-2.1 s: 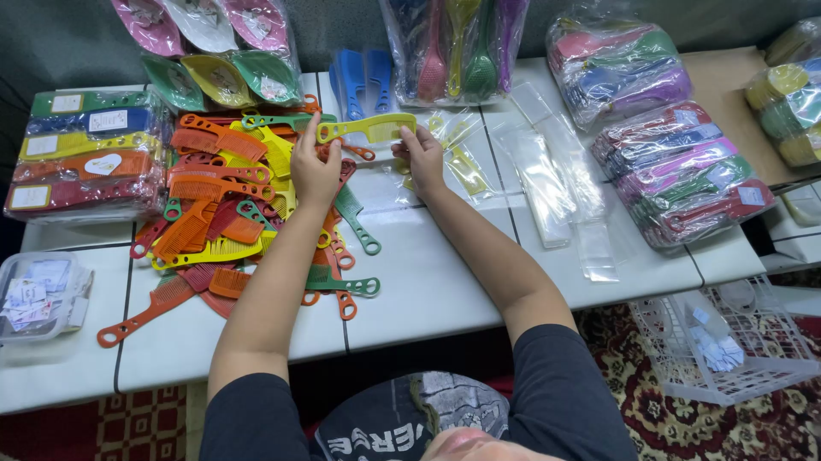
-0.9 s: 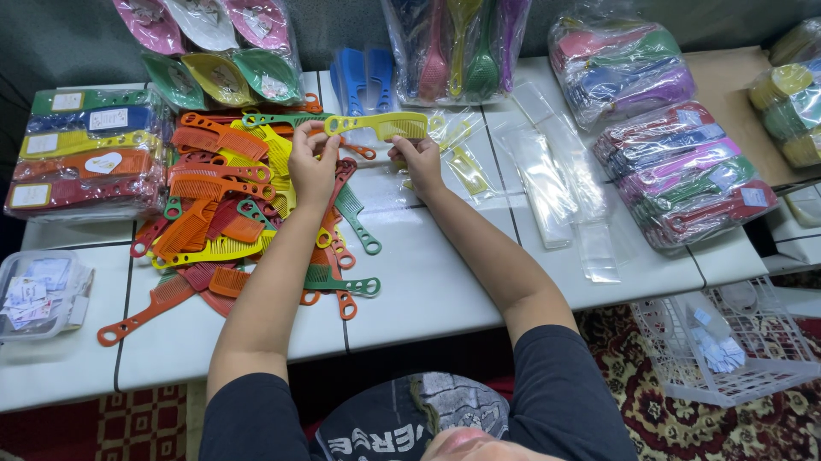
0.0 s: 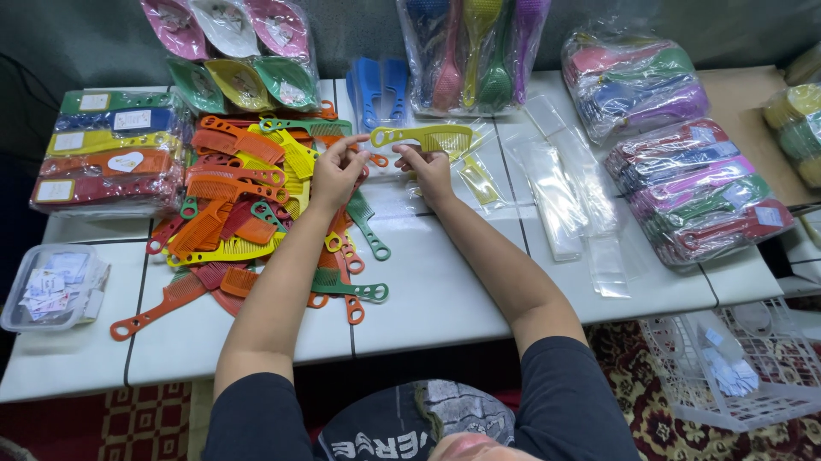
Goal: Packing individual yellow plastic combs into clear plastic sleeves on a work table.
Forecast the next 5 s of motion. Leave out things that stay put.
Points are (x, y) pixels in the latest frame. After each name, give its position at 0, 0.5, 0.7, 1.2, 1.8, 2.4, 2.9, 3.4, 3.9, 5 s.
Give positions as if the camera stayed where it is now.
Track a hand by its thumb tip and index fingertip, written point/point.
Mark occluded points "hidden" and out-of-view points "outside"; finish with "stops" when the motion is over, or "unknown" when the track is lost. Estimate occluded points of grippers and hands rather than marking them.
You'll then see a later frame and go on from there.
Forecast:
left hand: (366, 153)/(370, 136) (368, 154)/(369, 140) (368, 151)/(368, 136) (368, 148)/(369, 133) (366, 149)/(367, 134) (367, 147)/(366, 136) (364, 143)/(357, 140) (354, 136)/(352, 134) stops
right hand: (398, 146)/(396, 147) (399, 145)/(396, 146) (399, 143)/(396, 144) (398, 142)/(396, 142) (397, 143)/(396, 144) (397, 145)/(398, 148) (385, 153)/(390, 152) (414, 136)/(413, 139) stops

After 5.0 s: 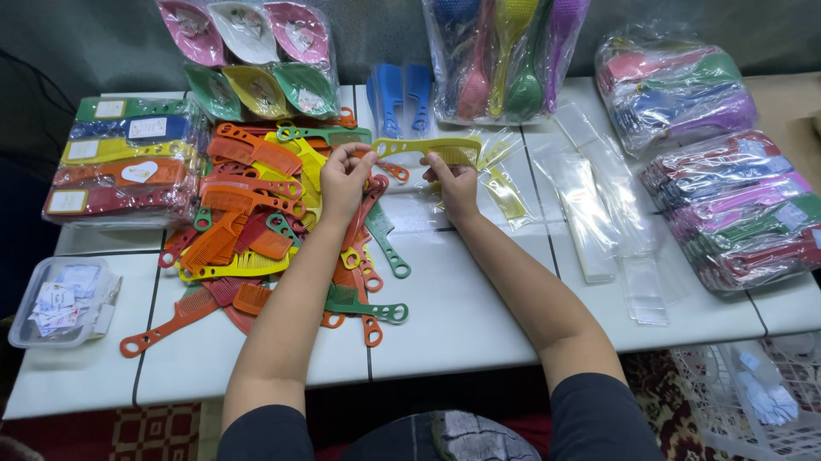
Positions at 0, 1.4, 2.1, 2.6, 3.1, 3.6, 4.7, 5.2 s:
yellow comb in clear sleeve: (427, 149) (425, 147) (424, 149) (415, 143) (424, 141) (432, 137) (472, 171) (480, 169)
left hand: (375, 154)/(370, 149) (373, 151)/(369, 142) (375, 152)/(366, 150) (360, 145)/(357, 146) (368, 149)/(368, 142) (377, 153)/(374, 144) (452, 315)/(491, 294) outside
right hand: (431, 154)/(430, 158) (428, 156)/(427, 160) (424, 153)/(424, 163) (445, 150)/(441, 153) (448, 150)/(446, 153) (455, 143)/(452, 149) (460, 190)/(478, 147) (473, 183)/(485, 159)

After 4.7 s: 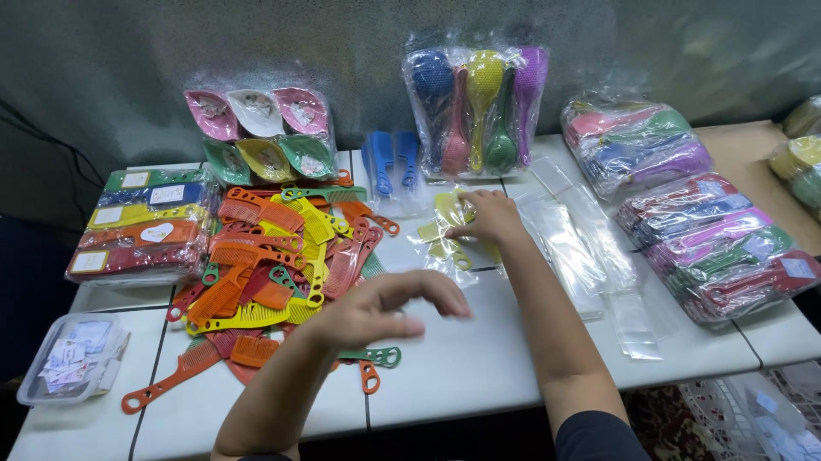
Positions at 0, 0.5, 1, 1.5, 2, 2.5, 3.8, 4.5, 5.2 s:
yellow comb in clear sleeve: (455, 218) (463, 216) (459, 198) (407, 216) (448, 203) hidden (448, 211) (451, 202) (366, 215)
yellow comb in clear sleeve: (439, 232) (439, 232) (439, 232) (381, 213) (339, 208) (330, 204) (333, 206) (357, 206) (345, 208)
left hand: (426, 329)/(460, 312) outside (409, 214)/(399, 182) (393, 209)/(383, 199) (320, 196)/(320, 192) (326, 199)/(296, 197) (339, 199)/(308, 193) (362, 204)/(335, 172) (346, 194)/(350, 193)
right hand: (445, 235)/(460, 197) (457, 228)/(467, 207) (450, 209)/(451, 188) (403, 230)/(409, 218) (448, 197)/(455, 165) (399, 228)/(396, 221) (452, 176)/(448, 177) (440, 208)/(451, 200) (504, 456)/outside

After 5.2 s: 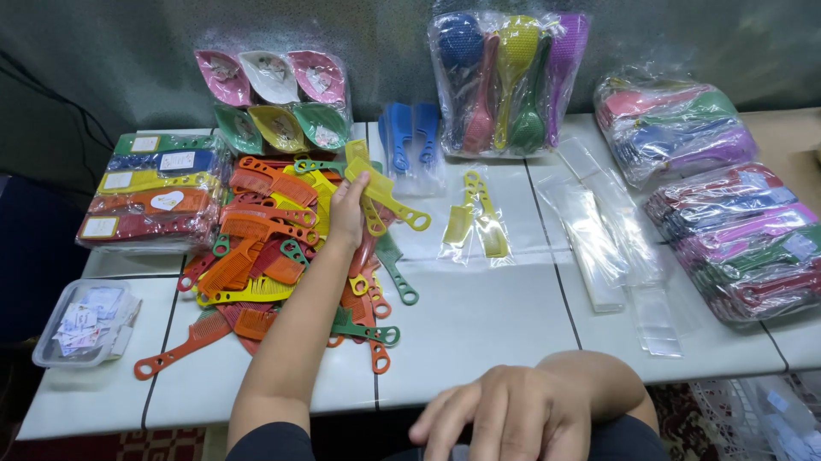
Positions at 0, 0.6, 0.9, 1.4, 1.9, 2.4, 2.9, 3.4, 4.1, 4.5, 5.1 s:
yellow comb in clear sleeve: (386, 197) (392, 193) (379, 178) (379, 179) (377, 177) (378, 177) (369, 179) (377, 182) (388, 192) (368, 185) (372, 185)
yellow comb in clear sleeve: (462, 216) (462, 216) (462, 216) (462, 216) (462, 216) (462, 216) (462, 216) (462, 216) (492, 210) (495, 146) (419, 177)
left hand: (366, 174)/(369, 172) (364, 174)/(368, 174) (346, 164)/(354, 173) (344, 165)/(355, 170) (340, 164)/(353, 168) (344, 164)/(356, 172) (346, 166)/(358, 169) (374, 184)/(359, 173) (367, 173)/(373, 174) (367, 171)/(367, 169) (389, 171)/(383, 167)
right hand: outside (473, 438)/(466, 435) (468, 203)/(451, 213) (461, 198)/(450, 192) (451, 196)/(444, 191) (439, 200)/(429, 185) (512, 159)/(486, 159) (480, 206)/(499, 176) (482, 189)/(493, 181) (494, 149)/(498, 159) (428, 183)/(429, 179)

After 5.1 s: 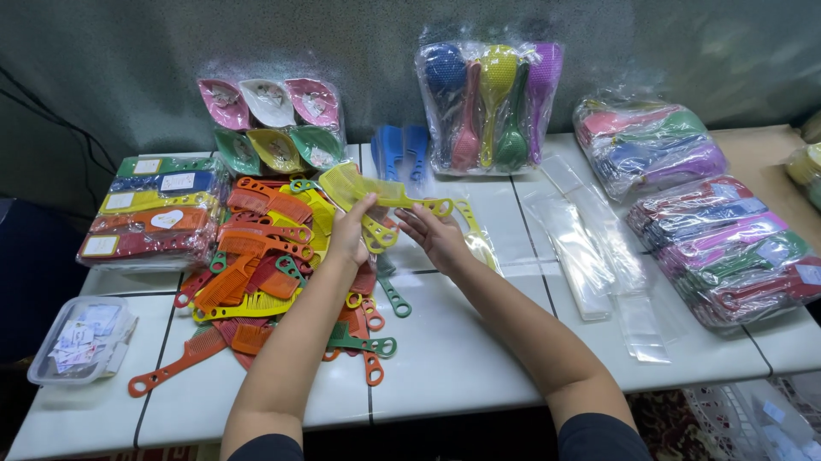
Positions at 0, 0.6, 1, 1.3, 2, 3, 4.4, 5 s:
yellow comb in clear sleeve: (359, 205) (330, 204) (331, 204) (332, 206) (332, 208) (342, 214) (355, 210) (324, 203)
yellow comb in clear sleeve: (353, 210) (325, 207) (326, 207) (327, 208) (327, 210) (337, 217) (348, 213) (320, 206)
yellow comb in clear sleeve: (400, 196) (365, 188) (365, 188) (367, 188) (369, 190) (361, 204) (359, 206) (328, 202)
yellow comb in clear sleeve: (476, 236) (476, 236) (476, 236) (476, 236) (476, 236) (476, 238) (395, 195) (359, 186)
left hand: (376, 192)/(371, 188) (340, 186)/(332, 200) (341, 187)/(333, 192) (341, 190)/(334, 193) (344, 188)/(333, 194) (343, 193)/(347, 201) (364, 191)/(359, 191) (325, 195)/(321, 200)
right hand: (413, 202)/(415, 199) (407, 211)/(425, 187) (412, 207)/(426, 190) (418, 202)/(431, 188) (416, 205)/(420, 193) (459, 206)/(475, 203) (403, 224)/(425, 183) (403, 223)/(419, 208)

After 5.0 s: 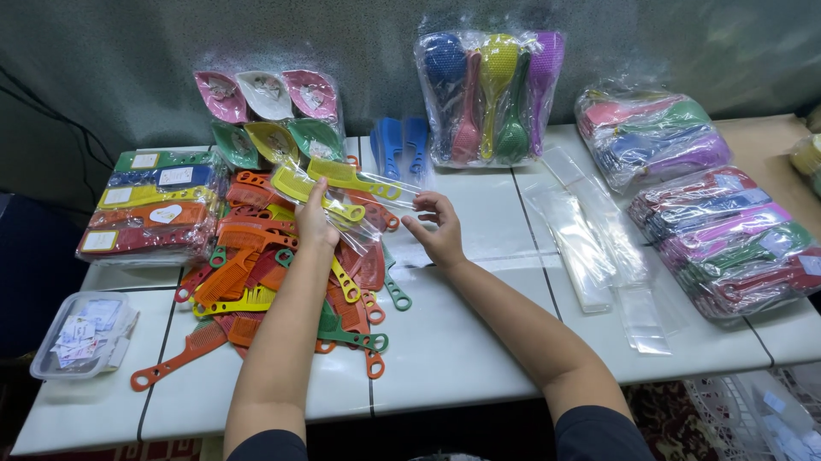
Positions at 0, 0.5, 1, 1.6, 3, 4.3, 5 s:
yellow comb in clear sleeve: (321, 197) (324, 199) (322, 203) (325, 203) (326, 202) (360, 202) (380, 207)
yellow comb in clear sleeve: (317, 200) (320, 201) (318, 205) (321, 205) (322, 204) (356, 205) (370, 208)
yellow comb in clear sleeve: (325, 196) (327, 199) (326, 203) (327, 203) (330, 202) (363, 202) (383, 206)
yellow comb in clear sleeve: (354, 179) (359, 182) (358, 186) (360, 187) (358, 184) (396, 204) (402, 203)
left hand: (322, 189)/(318, 194) (331, 188)/(325, 191) (330, 185)/(320, 194) (332, 185)/(323, 193) (329, 188)/(328, 188) (376, 187)/(368, 183) (382, 187)/(386, 187)
right hand: (400, 217)/(416, 201) (399, 221)/(409, 195) (550, 419)/(492, 449) (542, 446)/(454, 442) (443, 193)/(429, 196) (411, 203)/(411, 192) (403, 208)/(407, 196)

